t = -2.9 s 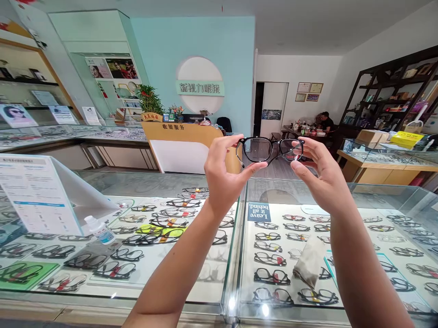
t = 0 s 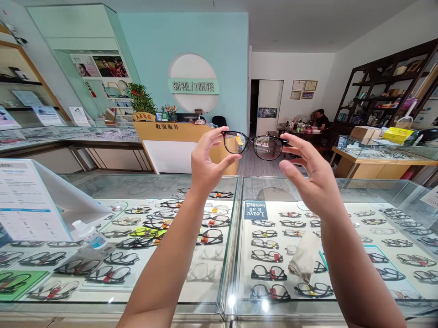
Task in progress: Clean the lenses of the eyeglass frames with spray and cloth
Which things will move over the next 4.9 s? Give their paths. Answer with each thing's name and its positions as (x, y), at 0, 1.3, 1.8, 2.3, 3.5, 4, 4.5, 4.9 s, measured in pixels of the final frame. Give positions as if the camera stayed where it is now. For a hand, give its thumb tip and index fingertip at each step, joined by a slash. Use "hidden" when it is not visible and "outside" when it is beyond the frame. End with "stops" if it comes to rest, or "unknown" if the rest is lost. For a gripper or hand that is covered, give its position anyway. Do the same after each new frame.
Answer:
round black eyeglasses with orange tag: (252, 144) (272, 149) (269, 147) (263, 146) (264, 151) (264, 153) (270, 165) (268, 165)
left hand: (244, 158)/(228, 129) (261, 167)/(239, 136) (259, 161)/(239, 134) (251, 160)/(238, 133) (257, 160)/(240, 135) (258, 160)/(241, 136) (266, 171)/(258, 143) (265, 173)/(254, 139)
right hand: (283, 163)/(281, 135) (303, 143)/(295, 136) (303, 143)/(297, 142) (301, 144)/(295, 146) (297, 146)/(282, 144) (295, 148)/(282, 145) (274, 165)/(272, 169) (272, 166)/(269, 171)

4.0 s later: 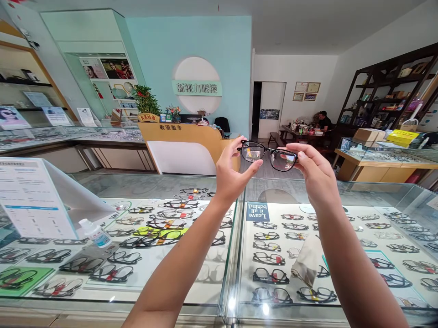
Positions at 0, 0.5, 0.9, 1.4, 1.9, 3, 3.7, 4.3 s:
round black eyeglasses with orange tag: (268, 155) (275, 166) (274, 167) (277, 162) (260, 153) (219, 202) (222, 201) (220, 206)
left hand: (262, 162)/(245, 138) (270, 173)/(263, 145) (269, 175)/(259, 141) (262, 164)/(261, 159) (263, 160)/(260, 160) (219, 201)/(222, 200) (217, 201)/(220, 202) (220, 195)/(222, 192)
right hand: (299, 150)/(287, 147) (278, 167)/(276, 170) (276, 168)/(273, 173) (276, 162)/(274, 164) (264, 173)/(257, 162) (282, 198)/(282, 200) stops

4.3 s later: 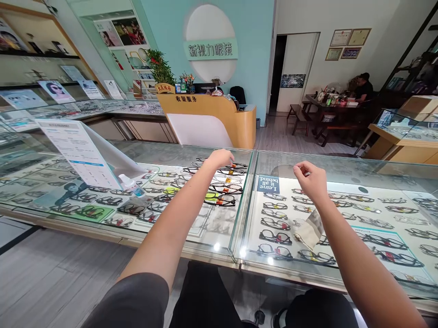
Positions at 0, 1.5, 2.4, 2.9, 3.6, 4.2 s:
squarish black eyeglasses with red tag: (228, 164) (267, 168) (273, 174) (280, 168) (251, 160) (269, 171)
left hand: (231, 164)/(233, 162) (264, 173)/(265, 172) (270, 178)/(271, 179) (269, 178)/(270, 178) (253, 161)/(252, 160) (268, 177)/(270, 175)
right hand: (295, 168)/(295, 173) (277, 175)/(278, 177) (274, 177)/(280, 170) (282, 176)/(289, 161) (280, 175)/(283, 175) (265, 185)/(265, 175)

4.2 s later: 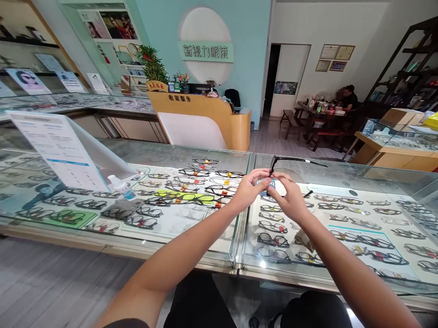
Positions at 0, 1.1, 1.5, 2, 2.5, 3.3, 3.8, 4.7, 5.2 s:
squarish black eyeglasses with red tag: (272, 173) (294, 168) (290, 168) (278, 177) (272, 180) (281, 170) (282, 169) stops
small spray bottle: (123, 189) (111, 190) (244, 162) (255, 176) (256, 177) (262, 181) (265, 182) hidden hidden
left hand: (273, 179)/(273, 178) (144, 175)/(131, 183) (244, 150)/(242, 163) (248, 155)/(254, 183) (259, 162)/(260, 183) (267, 168)/(262, 187) (269, 170)/(263, 188) unknown
right hand: (268, 187)/(268, 177) (289, 175)/(286, 166) (289, 174)/(285, 166) (278, 183)/(271, 182) (273, 188)/(265, 188) (281, 178)/(274, 176) (282, 176)/(274, 173) (287, 174)/(279, 169) (286, 175)/(278, 172)

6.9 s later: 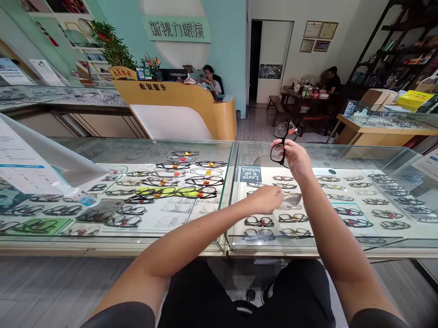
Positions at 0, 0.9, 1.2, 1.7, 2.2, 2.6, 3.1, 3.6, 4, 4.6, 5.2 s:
squarish black eyeglasses with red tag: (281, 142) (250, 162) (248, 164) (245, 170) (245, 169) (244, 171) (247, 168) (247, 171) (245, 172) (262, 155) (250, 158)
beige cleaning cloth: (290, 200) (235, 160) (234, 163) (236, 165) (240, 162) (239, 165) (238, 164) (238, 169) (238, 170) (240, 170) (243, 180)
left hand: (283, 196)/(278, 203) (234, 155)/(229, 161) (233, 148)/(226, 159) (241, 155)/(232, 154) (242, 159)/(240, 157) (243, 158)/(241, 158) (243, 167)/(241, 158) (238, 155)/(238, 165) (245, 162)/(239, 164) (236, 153)/(240, 166) (252, 164)/(248, 176)
right hand: (284, 147)/(274, 145) (254, 168)/(244, 169) (251, 169)/(242, 170) (246, 176)/(237, 178) (246, 169)/(240, 177) (243, 171)/(237, 180) (248, 167)/(242, 179) (246, 168)/(242, 182) (244, 169)/(241, 183) (265, 152)/(256, 163) (252, 160)/(240, 163)

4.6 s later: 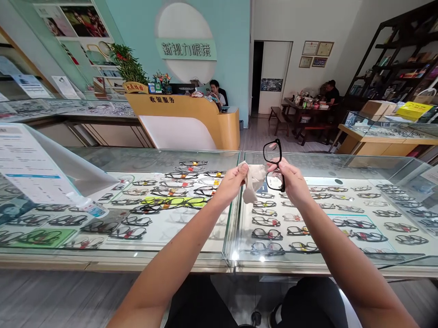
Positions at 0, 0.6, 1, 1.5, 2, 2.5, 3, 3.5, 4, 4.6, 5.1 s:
squarish black eyeglasses with red tag: (274, 166) (262, 169) (264, 170) (286, 156) (282, 158) (279, 160) (262, 174) (264, 174) (260, 179) (260, 180) (271, 167)
beige cleaning cloth: (253, 180) (256, 191) (255, 191) (244, 177) (245, 195) (245, 202) (244, 180) (246, 178) (249, 183) (250, 183) (266, 192)
left hand: (249, 164)/(251, 177) (266, 175)/(260, 187) (272, 187)/(264, 185) (249, 163)/(247, 170) (245, 191)/(247, 195) (244, 198)/(244, 201) (247, 162)/(246, 172) (244, 160)/(248, 168) (252, 173)/(251, 173) (250, 165)/(252, 172) (272, 188)/(269, 187)
right hand: (277, 163)/(268, 174) (265, 171)/(252, 173) (267, 167)/(254, 170) (292, 153)/(279, 154) (288, 154)/(276, 156) (285, 156)/(272, 160) (265, 171)/(255, 182) (264, 173)/(257, 185) (260, 179)/(255, 193) (261, 176)/(255, 190) (274, 167)/(262, 173)

